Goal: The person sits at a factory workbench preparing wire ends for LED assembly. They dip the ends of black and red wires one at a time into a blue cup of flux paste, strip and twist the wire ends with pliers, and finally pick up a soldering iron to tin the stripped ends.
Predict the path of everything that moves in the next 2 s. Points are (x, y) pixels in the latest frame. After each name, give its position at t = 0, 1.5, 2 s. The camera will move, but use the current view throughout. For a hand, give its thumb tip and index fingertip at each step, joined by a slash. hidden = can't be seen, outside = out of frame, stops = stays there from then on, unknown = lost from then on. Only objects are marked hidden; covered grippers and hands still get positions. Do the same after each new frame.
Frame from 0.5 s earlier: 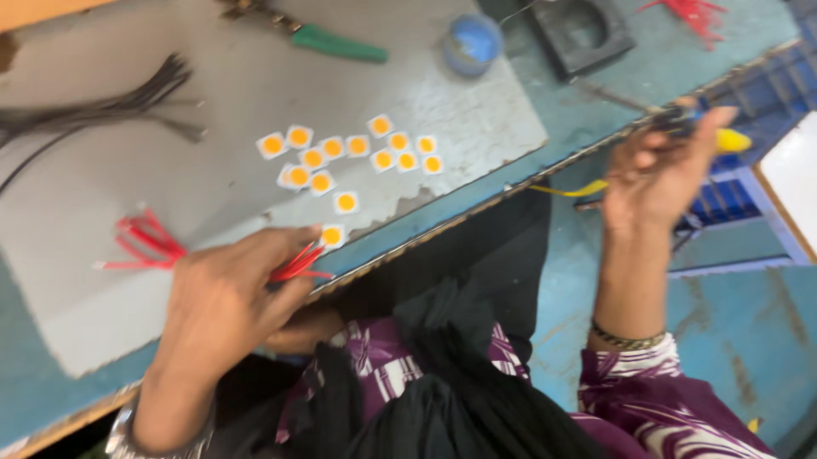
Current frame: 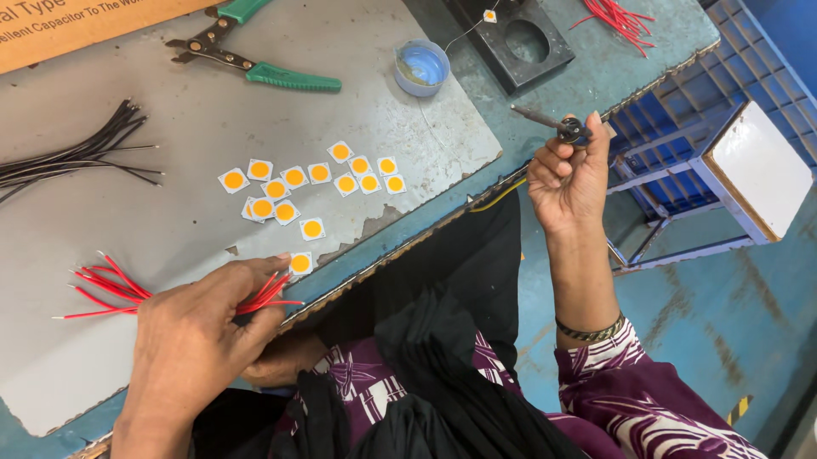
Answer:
yellow and blue soldering iron: (572, 131) (586, 107) (605, 124)
right hand: (600, 116)/(572, 124) (594, 89)/(589, 98) (645, 116)/(626, 114)

